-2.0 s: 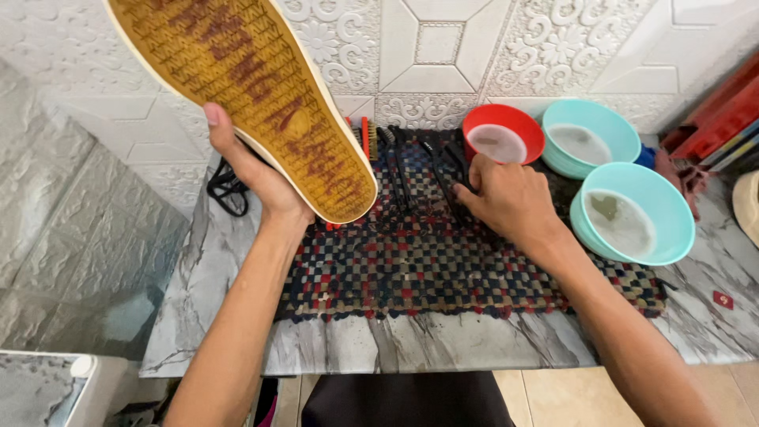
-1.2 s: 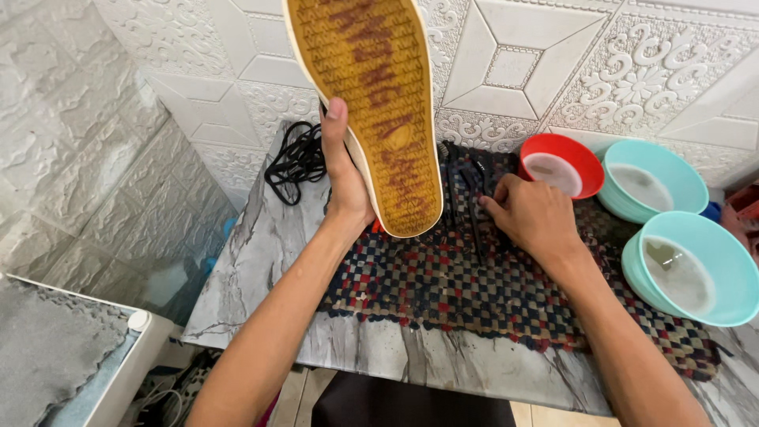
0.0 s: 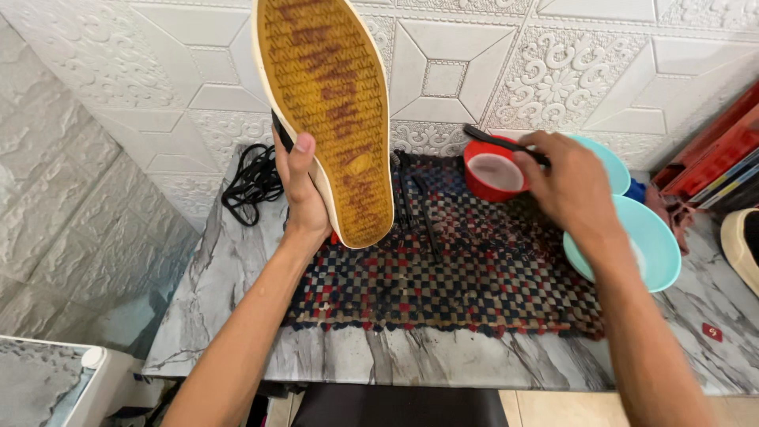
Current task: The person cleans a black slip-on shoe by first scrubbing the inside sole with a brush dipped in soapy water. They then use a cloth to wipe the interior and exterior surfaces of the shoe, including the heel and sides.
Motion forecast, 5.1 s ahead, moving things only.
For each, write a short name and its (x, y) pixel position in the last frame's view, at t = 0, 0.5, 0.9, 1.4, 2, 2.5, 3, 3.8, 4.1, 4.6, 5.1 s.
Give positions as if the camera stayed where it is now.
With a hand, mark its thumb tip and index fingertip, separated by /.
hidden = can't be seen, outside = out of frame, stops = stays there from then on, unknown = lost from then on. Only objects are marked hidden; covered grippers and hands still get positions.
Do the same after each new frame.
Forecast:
black canvas shoe with gum sole: (330, 101) (313, 104) (320, 107) (338, 117) (323, 122) (333, 119) (334, 114) (398, 138) (392, 158) (376, 174) (370, 191)
black long-handled scrub brush: (510, 145) (551, 167) (588, 152) (586, 160) (645, 246) (617, 210) (458, 206) (454, 163) (445, 164) (427, 193) (431, 168)
left hand: (299, 145)/(294, 107) (280, 141)/(317, 109) (291, 141)/(309, 112) (304, 140)/(304, 104) (289, 144)/(327, 111) (298, 136)/(308, 108) (309, 133)/(298, 109) (361, 155)/(327, 94) (353, 136)/(291, 72) (314, 122)/(254, 89) (239, 115)/(294, 86)
right hand: (518, 161)/(520, 150) (563, 178)/(558, 170) (603, 177)/(605, 165) (611, 177)/(606, 171) (671, 264)/(662, 251) (652, 230)/(626, 213) (460, 216)/(471, 207) (414, 238)/(426, 193) (430, 237)/(409, 193) (412, 272)/(404, 197) (450, 275)/(415, 235)

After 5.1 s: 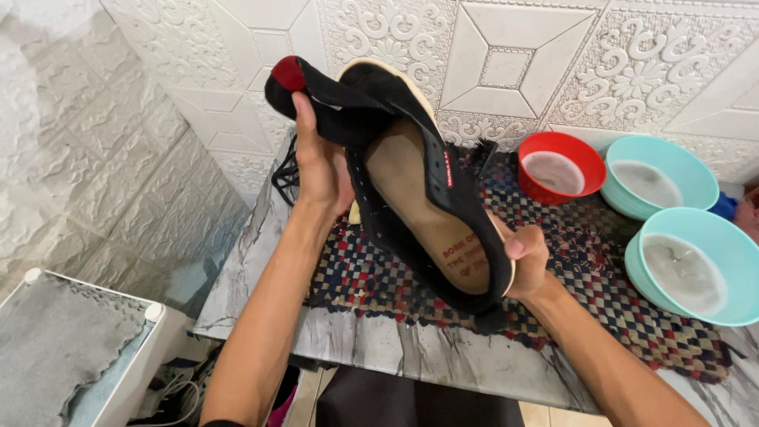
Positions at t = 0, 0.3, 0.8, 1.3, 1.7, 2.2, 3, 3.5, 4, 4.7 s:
black canvas shoe with gum sole: (415, 184) (401, 187) (391, 189) (393, 189) (381, 188) (383, 183) (385, 180) (378, 177) (388, 171) (388, 166)
black long-handled scrub brush: (482, 164) (463, 179) (460, 184) (511, 136) (463, 65) (439, 57) (429, 205) (412, 196) (558, 221) (735, 269)
left hand: (293, 100)/(348, 72) (284, 93)/(333, 76) (300, 97)/(353, 81) (349, 115)/(377, 112) (326, 119)/(389, 102) (317, 108)/(361, 99) (318, 106)/(363, 103) (316, 110)/(362, 102) (339, 91)/(414, 73) (349, 95)/(393, 91)
right hand: (491, 279)/(457, 232) (508, 264)/(493, 249) (476, 254)/(446, 230) (429, 195)/(471, 152) (412, 120)/(461, 106) (407, 79)/(438, 98) (451, 238)/(438, 215) (438, 226)/(415, 202) (579, 256)/(578, 232) outside

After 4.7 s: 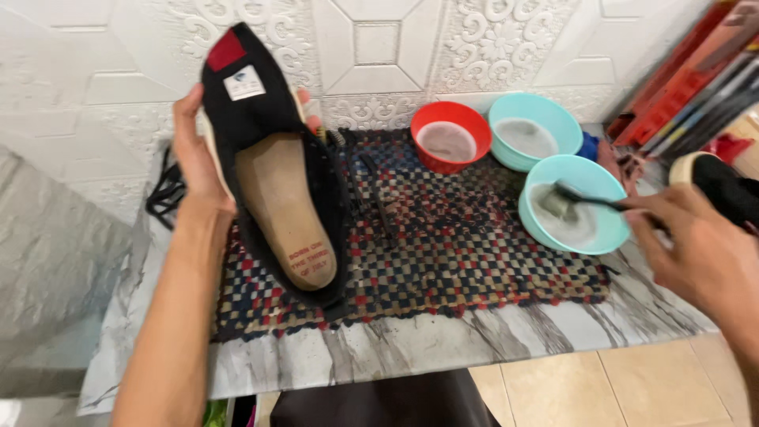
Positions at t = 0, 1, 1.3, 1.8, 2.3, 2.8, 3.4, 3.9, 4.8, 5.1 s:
black long-handled scrub brush: (607, 204) (263, 165) (262, 184) (249, 145) (304, 248) (277, 176) (281, 246) (295, 180) (469, 135) (562, 145)
left hand: (200, 95)/(259, 83) (202, 97)/(253, 110) (199, 96)/(250, 93) (202, 101)/(259, 94) (207, 95)/(242, 107) (209, 98)/(247, 99) (196, 105)/(243, 94) (209, 101)/(244, 106) (204, 99)/(248, 94) (206, 100)/(253, 94)
right hand: (633, 223)/(626, 207) (268, 174)/(286, 151) (268, 184)/(288, 168) (248, 143)/(272, 131) (350, 274)/(299, 245) (308, 210)/(277, 162) (322, 287)/(285, 249) (329, 213)/(298, 174) (481, 145)/(485, 145) (579, 155)/(585, 148)

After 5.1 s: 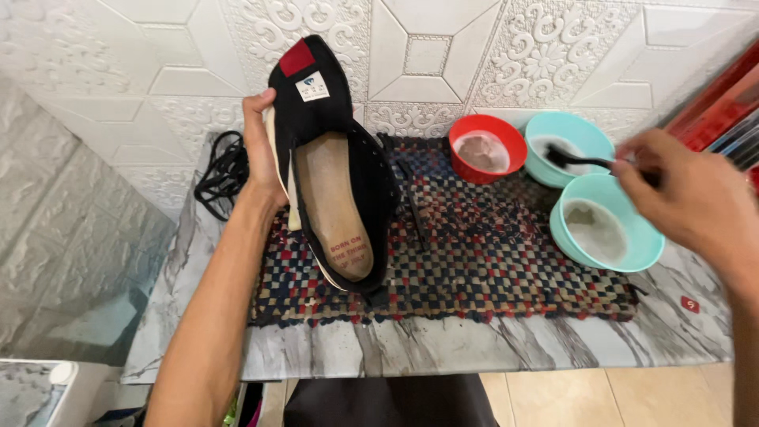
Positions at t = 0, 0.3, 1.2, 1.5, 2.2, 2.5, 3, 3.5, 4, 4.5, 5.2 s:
black long-handled scrub brush: (599, 163) (624, 233) (336, 172) (342, 157) (349, 140) (351, 148) (345, 194) (354, 155) (343, 170) (346, 151) (346, 155)
left hand: (270, 99)/(312, 97) (275, 100)/(316, 91) (268, 90)/(310, 99) (271, 94)/(309, 105) (281, 97)/(308, 113) (283, 97)/(309, 113) (280, 92)/(310, 105) (280, 98)/(304, 111) (277, 90)/(304, 106) stops
right hand: (616, 173)/(621, 166) (636, 246)/(648, 238) (370, 228)/(345, 182) (372, 202)/(353, 165) (371, 184)/(355, 144) (373, 191)/(358, 152) (356, 243)/(346, 208) (376, 191)/(359, 154) (364, 233)/(346, 185) (376, 208)/(352, 159) (373, 207)/(353, 162)

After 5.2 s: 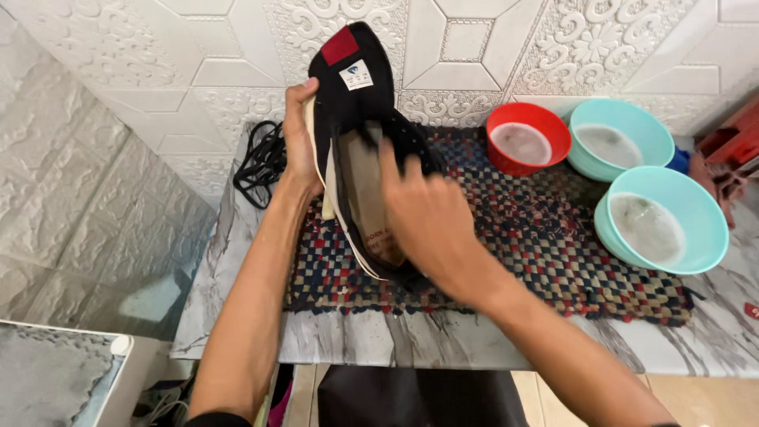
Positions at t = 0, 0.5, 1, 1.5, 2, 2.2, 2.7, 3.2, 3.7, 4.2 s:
black long-handled scrub brush: (379, 145) (365, 116) (542, 106) (591, 129) (691, 230) (696, 222) (388, 193) (374, 128) (380, 185) hidden
left hand: (315, 74)/(338, 92) (306, 78)/(336, 95) (305, 87)/(338, 88) (306, 89)/(344, 83) (302, 88)/(331, 79) (301, 88)/(332, 77) (305, 89)/(342, 84) (314, 84)/(339, 100) (308, 90)/(336, 88) (313, 86)/(347, 96)
right hand: (406, 198)/(387, 152) (386, 168)/(365, 128) (561, 126)/(571, 113) (608, 142)/(607, 133) (709, 253)/(727, 242) (724, 249)/(721, 227) (428, 247)/(395, 195) (393, 178)/(376, 138) (403, 238)/(389, 198) (388, 175)/(373, 124)

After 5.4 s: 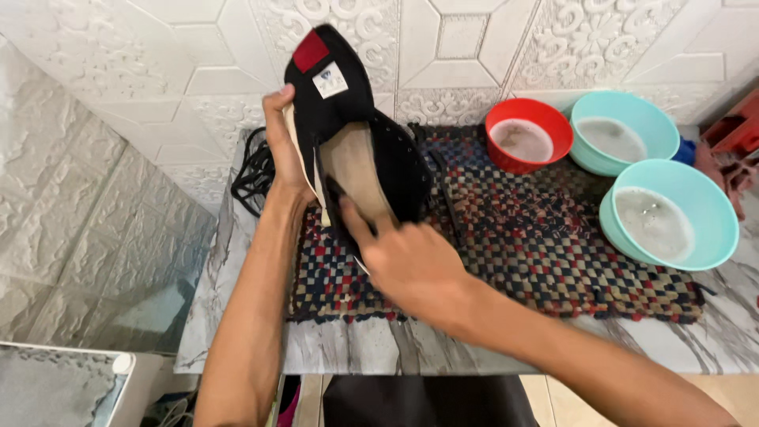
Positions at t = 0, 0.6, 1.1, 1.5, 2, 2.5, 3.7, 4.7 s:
black long-handled scrub brush: (342, 199) (375, 185) (366, 131) (357, 180) (374, 142) (381, 188) hidden (353, 180)
left hand: (289, 94)/(321, 90) (300, 85)/(335, 90) (301, 92)/(334, 89) (300, 90)/(329, 86) (305, 90)/(338, 93) (303, 89)/(332, 92) (293, 91)/(330, 85) (291, 88)/(330, 80)
right hand: (382, 257)/(345, 205) (410, 248)/(381, 201) (397, 195)/(369, 141) (396, 239)/(362, 190) (405, 195)/(381, 149) (416, 245)/(389, 198) (371, 186)/(353, 130) (403, 216)/(358, 172)

